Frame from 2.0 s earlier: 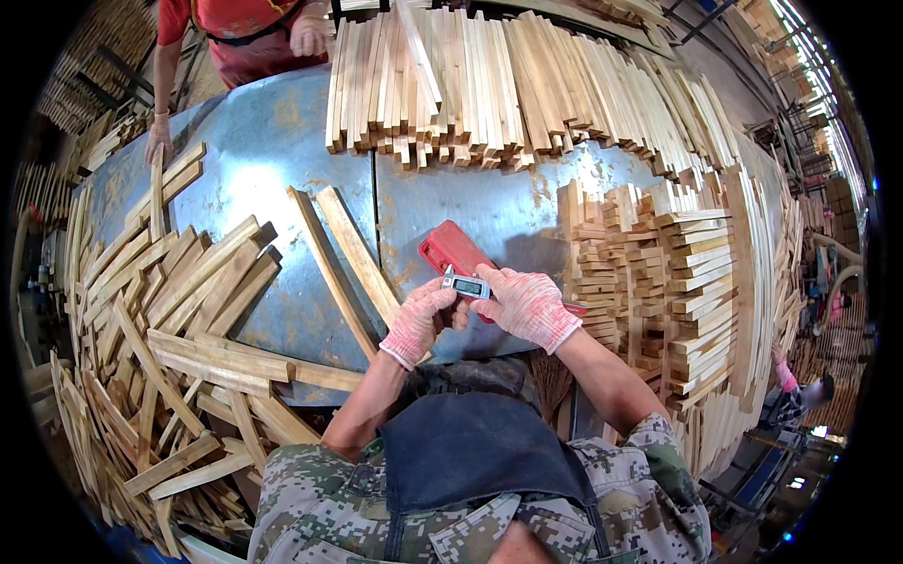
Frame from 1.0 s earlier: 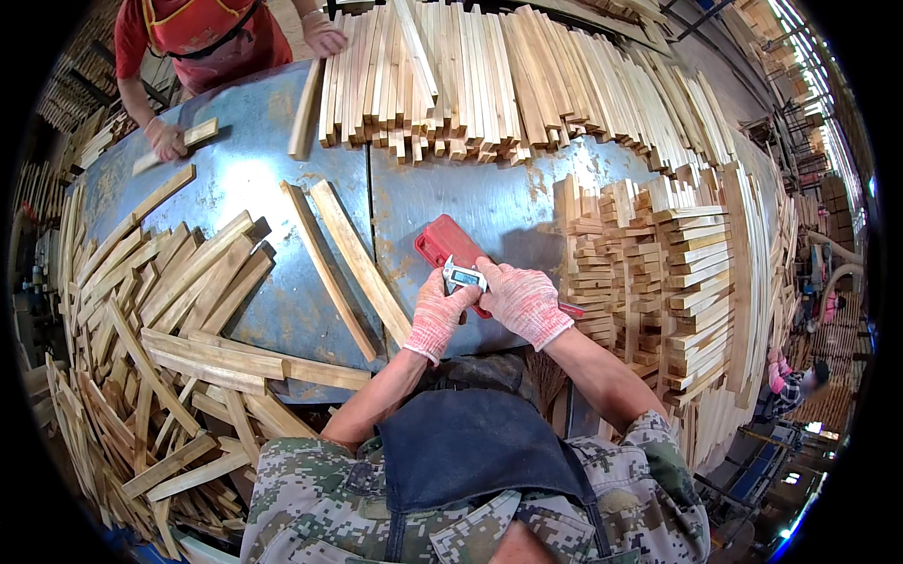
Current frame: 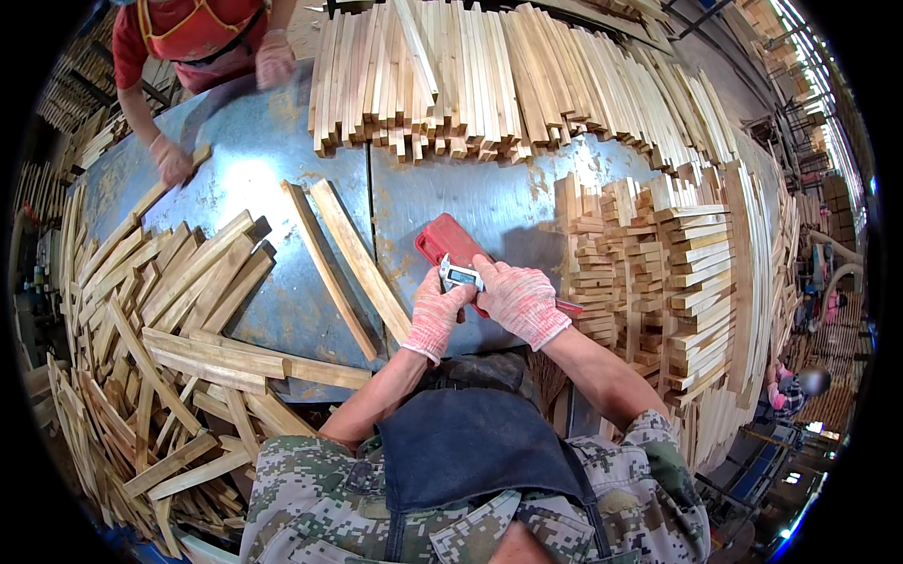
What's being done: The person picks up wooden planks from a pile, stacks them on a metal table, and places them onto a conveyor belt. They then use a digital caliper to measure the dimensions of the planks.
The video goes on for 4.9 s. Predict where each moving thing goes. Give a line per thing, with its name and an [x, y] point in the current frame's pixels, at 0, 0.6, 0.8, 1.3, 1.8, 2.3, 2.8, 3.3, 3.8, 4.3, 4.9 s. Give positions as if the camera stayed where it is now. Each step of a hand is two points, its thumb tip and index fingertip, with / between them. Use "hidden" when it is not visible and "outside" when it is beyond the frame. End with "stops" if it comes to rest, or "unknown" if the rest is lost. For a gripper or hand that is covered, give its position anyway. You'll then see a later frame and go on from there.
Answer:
digital caliper: [461, 276] [463, 277] [461, 276] [466, 274] [481, 278] [485, 281] [482, 280] [483, 273] [475, 276] [461, 279] [462, 286]
left hand: [472, 286]/[463, 276] [472, 285]/[466, 277] [471, 283]/[463, 277] [474, 284]/[467, 278] [451, 283]/[458, 287] [439, 270]/[454, 282] [433, 278]/[448, 289] [454, 280]/[475, 288] [410, 277]/[468, 288] [419, 279]/[449, 306] [421, 285]/[449, 316]
right hand: [483, 297]/[483, 261] [485, 296]/[484, 260] [482, 295]/[485, 264] [485, 290]/[490, 261] [492, 297]/[496, 260] [495, 296]/[497, 261] [494, 294]/[494, 256] [492, 291]/[493, 252] [489, 295]/[486, 253] [476, 299]/[479, 254] [480, 300]/[475, 288]

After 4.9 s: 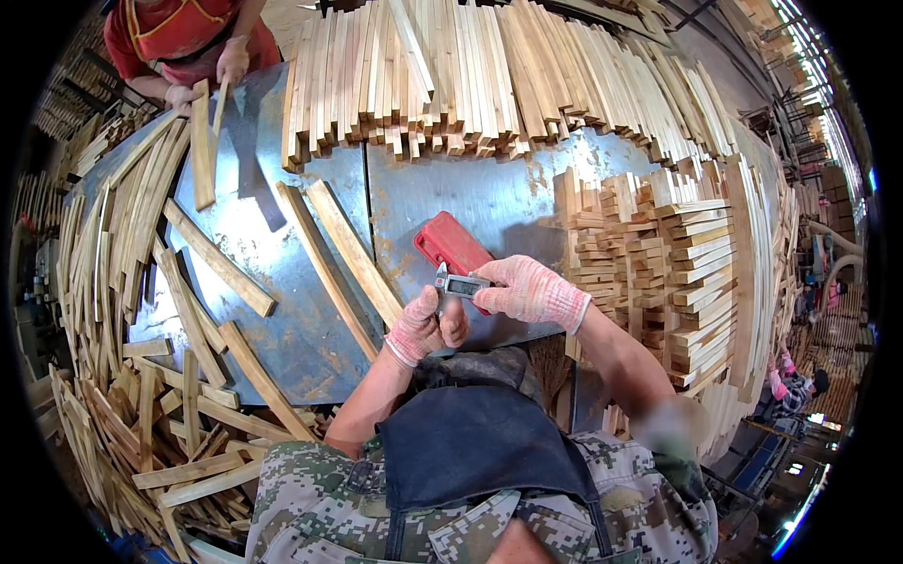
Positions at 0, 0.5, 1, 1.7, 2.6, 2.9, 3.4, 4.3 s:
digital caliper: [461, 286] [465, 285] [465, 285] [468, 284] [469, 286] [471, 286] [473, 286] [482, 278]
left hand: [420, 286]/[449, 316] [426, 283]/[454, 313] [429, 283]/[458, 310] [430, 281]/[458, 311] [432, 284]/[457, 318] [434, 284]/[459, 314] [439, 283]/[463, 308] [470, 281]/[474, 284]
right hand: [480, 301]/[475, 288] [486, 297]/[484, 289] [486, 298]/[483, 289] [489, 298]/[485, 292] [489, 300]/[491, 299] [489, 300]/[491, 299] [490, 300]/[495, 300] [491, 294]/[506, 275]

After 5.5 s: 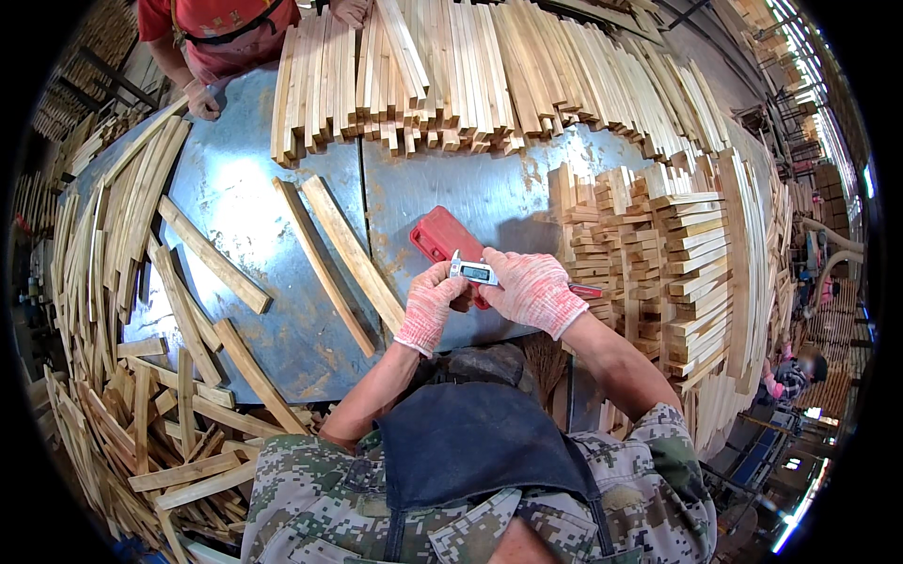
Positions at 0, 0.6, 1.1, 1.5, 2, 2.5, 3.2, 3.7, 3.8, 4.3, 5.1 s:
left hand: [461, 276]/[468, 277] [461, 275]/[467, 278] [462, 275]/[469, 276] [468, 284]/[473, 278] [472, 288]/[476, 278] [474, 289]/[478, 277] [475, 289]/[479, 279] [475, 287]/[478, 278] [474, 286]/[478, 278] [467, 287]/[472, 274] [459, 276]/[467, 279]
right hand: [487, 288]/[496, 262] [486, 289]/[496, 263] [486, 289]/[500, 267] [495, 285]/[494, 266] [495, 284]/[492, 268] [497, 272]/[493, 274] [496, 273]/[494, 277] [496, 269]/[492, 275] [495, 270]/[492, 276] [490, 288]/[493, 273] [492, 288]/[500, 257]

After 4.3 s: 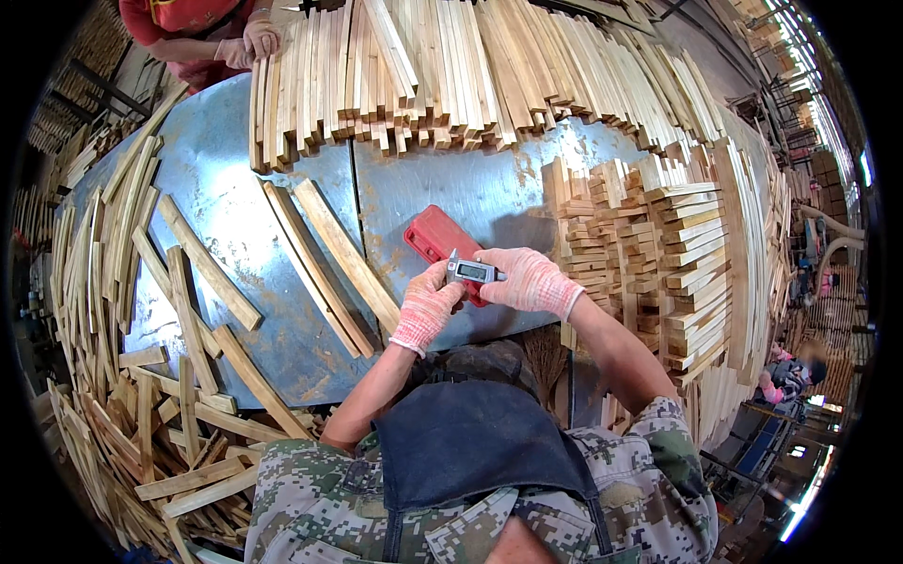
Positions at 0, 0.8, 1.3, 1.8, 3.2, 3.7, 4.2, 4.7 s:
digital caliper: [473, 271] [475, 270] [478, 269] [469, 271] [472, 274] [472, 269] [470, 265] [462, 224]
left hand: [461, 286]/[466, 272] [453, 275]/[461, 277] [438, 269]/[453, 272] [431, 270]/[454, 278] [448, 273]/[455, 283] [446, 266]/[457, 277] [442, 265]/[456, 276] [437, 228]/[453, 225]
right hand: [483, 287]/[487, 271] [486, 286]/[494, 255] [490, 288]/[496, 252] [481, 290]/[483, 258] [488, 287]/[493, 291] [489, 284]/[495, 291] [485, 281]/[481, 284] [484, 241]/[489, 242]

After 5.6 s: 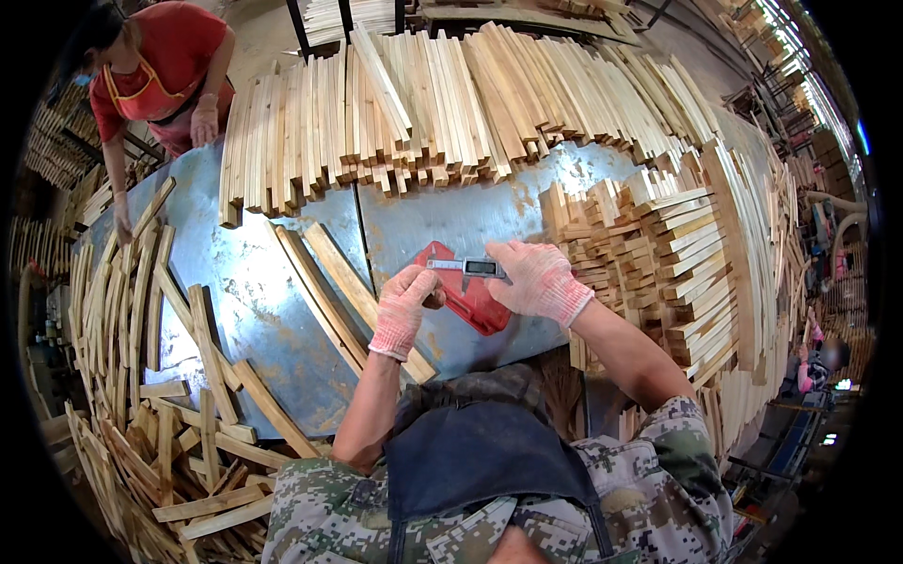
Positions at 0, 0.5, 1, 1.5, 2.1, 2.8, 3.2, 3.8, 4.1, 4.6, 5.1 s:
digital caliper: [480, 266] [490, 292] [488, 317] [486, 332] [489, 298] [487, 294] [485, 285] [487, 286] [487, 286] [471, 300] [458, 302]
left hand: [433, 271]/[441, 282] [432, 285]/[445, 287] [434, 294]/[452, 292] [454, 299]/[457, 323] [410, 286]/[439, 308] [410, 287]/[433, 315] [431, 293]/[457, 305] [459, 294]/[476, 301] [457, 302]/[479, 302] [399, 300]/[468, 311] [411, 300]/[447, 332]
right hand: [494, 280]/[496, 250] [505, 306]/[503, 272] [504, 333]/[490, 294] [504, 344]/[485, 304] [502, 316]/[496, 275] [499, 310]/[494, 267] [494, 303]/[490, 263] [500, 305]/[493, 263] [501, 305]/[496, 264] [487, 319]/[479, 278] [479, 321]/[477, 279]

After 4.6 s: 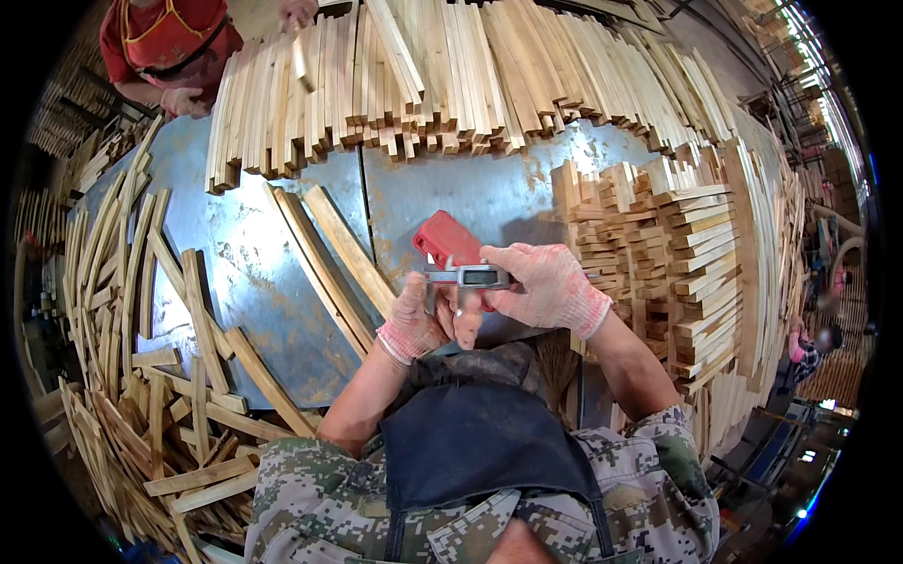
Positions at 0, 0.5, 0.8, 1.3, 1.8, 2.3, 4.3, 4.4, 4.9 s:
digital caliper: [478, 276] [464, 278] [461, 277] [461, 275] [458, 265] [455, 264] [468, 235] [466, 235] [459, 236]
left hand: [401, 273]/[474, 288] [414, 273]/[451, 309] [414, 274]/[447, 308] [424, 273]/[454, 309] [421, 262]/[454, 285] [417, 261]/[447, 273] [460, 248]/[445, 227] [459, 249]/[444, 227] [453, 248]/[441, 242]
right hand: [494, 298]/[488, 254] [485, 299]/[486, 255] [483, 293]/[484, 280] [482, 290]/[480, 277] [481, 278]/[478, 274] [478, 271]/[478, 269] [480, 247]/[491, 230] [478, 247]/[490, 230] [470, 251]/[486, 230]

